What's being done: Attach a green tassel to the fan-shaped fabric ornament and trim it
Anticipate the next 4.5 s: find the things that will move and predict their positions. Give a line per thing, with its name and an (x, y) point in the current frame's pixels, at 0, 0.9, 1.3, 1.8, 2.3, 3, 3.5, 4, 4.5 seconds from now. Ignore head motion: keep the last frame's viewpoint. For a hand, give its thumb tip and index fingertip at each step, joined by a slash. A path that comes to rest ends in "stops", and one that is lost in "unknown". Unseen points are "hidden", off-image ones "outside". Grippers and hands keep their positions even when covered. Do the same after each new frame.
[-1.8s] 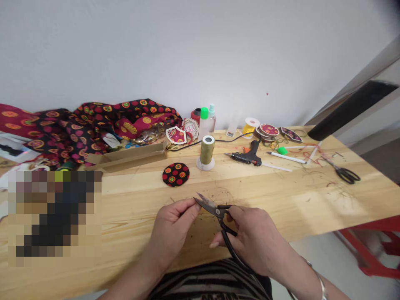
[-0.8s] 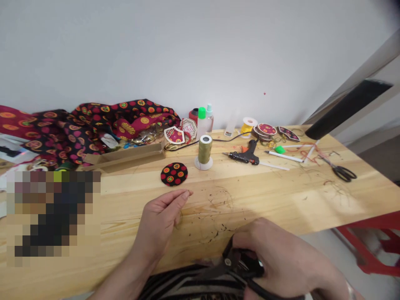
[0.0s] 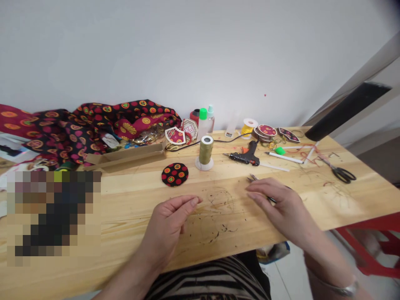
left hand: (198, 200)/(201, 200) (203, 202)/(208, 202) (195, 196)/(207, 203) (203, 203)/(208, 204) (204, 204)/(207, 211) (195, 198)/(206, 201) (200, 201)/(206, 209) (206, 208)/(210, 213) (197, 203)/(199, 203)
right hand: (252, 193)/(245, 193) (205, 196)/(205, 203) (208, 195)/(206, 202) (211, 190)/(205, 193) (207, 202)/(202, 205) (211, 199)/(206, 192) (204, 207)/(203, 211) (208, 201)/(208, 208) (211, 214)/(205, 213)

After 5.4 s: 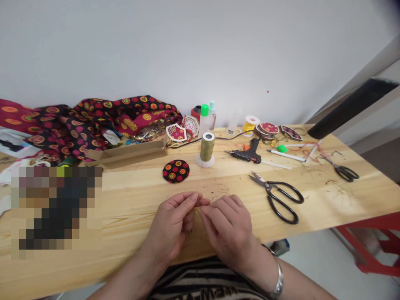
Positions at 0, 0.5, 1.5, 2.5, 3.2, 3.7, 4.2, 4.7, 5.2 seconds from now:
thin olive-green thread: (199, 204) (198, 205) (206, 200) (208, 199) (206, 199) (204, 197) (199, 200) (195, 196) (198, 191)
left hand: (200, 194)/(203, 200) (198, 194)/(200, 197) (207, 202)/(209, 210) (209, 203)/(211, 209) (204, 200)/(208, 199) (200, 197)/(203, 194) (198, 194)/(197, 194) (190, 189)/(189, 186) (183, 187)/(181, 185)
right hand: (206, 212)/(204, 221) (202, 216)/(201, 223) (212, 197)/(210, 204) (216, 192)/(211, 196) (211, 200)/(203, 188) (206, 198)/(193, 187) (200, 203)/(196, 211) (206, 200)/(200, 206) (213, 193)/(207, 200)

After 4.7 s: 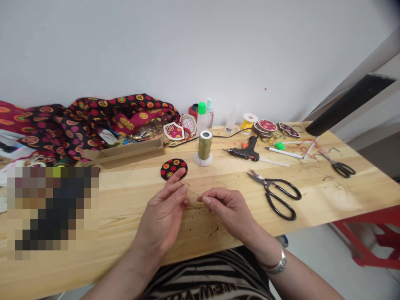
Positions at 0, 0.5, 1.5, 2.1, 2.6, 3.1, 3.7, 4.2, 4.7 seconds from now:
thin olive-green thread: (193, 194) (195, 189) (192, 189) (193, 184) (188, 193) (187, 191) (204, 197) stops
left hand: (187, 188)/(186, 185) (180, 186)/(178, 184) (174, 183)/(172, 186) (155, 182)/(155, 183) (159, 182)/(165, 174) (122, 168)/(135, 159) (202, 203)/(215, 182) (197, 205)/(211, 194) (203, 202)/(211, 200)
right hand: (204, 199)/(199, 205) (211, 191)/(205, 198) (209, 188)/(207, 197) (221, 178)/(219, 187) (212, 191)/(209, 200) (217, 188)/(214, 198) (210, 192)/(205, 202) (209, 196)/(207, 203) (215, 190)/(212, 195)

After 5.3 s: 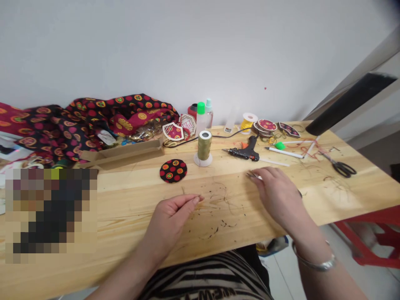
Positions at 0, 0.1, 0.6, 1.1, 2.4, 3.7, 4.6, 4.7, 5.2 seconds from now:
large black-handled scissors: (273, 190) (272, 190) (275, 191) (278, 192) (226, 217) hidden (276, 188) (280, 189) (280, 189)
thin olive-green thread: (206, 199) (206, 198) (206, 198) (203, 196) (201, 198) (196, 191) (199, 193) (201, 194) (201, 196)
left hand: (199, 199)/(203, 197) (199, 198)/(203, 197) (198, 196)/(201, 194) (195, 195)/(198, 193) (203, 198)/(211, 194) (190, 189)/(193, 189) (190, 191)/(195, 191) (191, 191)/(196, 191) (191, 194)/(196, 193)
right hand: (254, 178)/(253, 175) (270, 186)/(270, 184) (279, 196)/(274, 186) (277, 197)/(276, 185) (215, 226)/(234, 226) unknown

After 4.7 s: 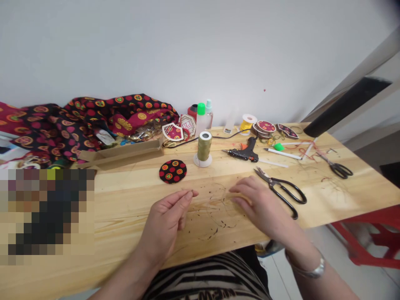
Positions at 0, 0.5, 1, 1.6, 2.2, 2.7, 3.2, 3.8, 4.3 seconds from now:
thin olive-green thread: (201, 195) (201, 197) (208, 199) (202, 204) (201, 205) (200, 207) (202, 207) (200, 216) (203, 206)
left hand: (191, 192)/(196, 192) (191, 195)/(195, 194) (201, 199)/(205, 201) (197, 195)/(201, 197) (196, 194)/(199, 195) (197, 195)/(196, 202) (203, 200)/(205, 208) (201, 196)/(203, 197) (205, 202)/(208, 208)
right hand: (237, 195)/(231, 193) (218, 196)/(217, 203) (216, 196)/(212, 201) (209, 213)/(207, 219) (209, 216)/(208, 223) (208, 219)/(208, 226) (209, 211)/(206, 205) (204, 232)/(200, 239) (207, 204)/(204, 207)

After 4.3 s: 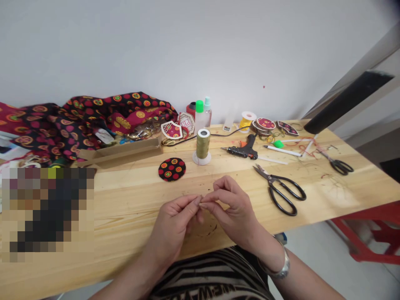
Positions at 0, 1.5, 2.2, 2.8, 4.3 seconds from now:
right hand: (205, 201)/(202, 204) (212, 207)/(208, 214) (207, 203)/(207, 207) (213, 195)/(210, 201) (215, 199)/(207, 205)

